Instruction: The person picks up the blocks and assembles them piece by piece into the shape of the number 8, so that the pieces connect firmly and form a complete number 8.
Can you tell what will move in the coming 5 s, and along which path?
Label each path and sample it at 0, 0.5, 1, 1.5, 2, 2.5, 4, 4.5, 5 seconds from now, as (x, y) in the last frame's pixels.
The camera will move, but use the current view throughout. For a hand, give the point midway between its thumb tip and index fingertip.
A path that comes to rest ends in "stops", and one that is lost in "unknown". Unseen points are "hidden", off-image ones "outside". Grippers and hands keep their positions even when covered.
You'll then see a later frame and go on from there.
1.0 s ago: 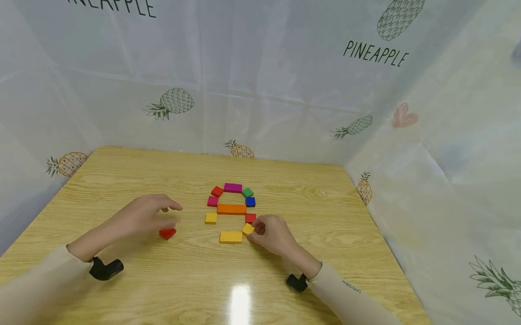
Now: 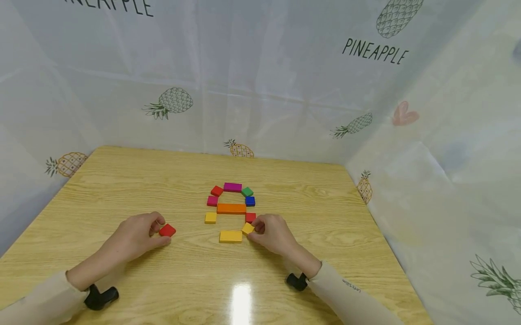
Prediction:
small red square block: (167, 231) (167, 231) (176, 231) (196, 231) (205, 231) (209, 230) stops
left hand: (164, 237) (163, 238) (173, 237) (192, 236) (203, 237) (206, 236) stops

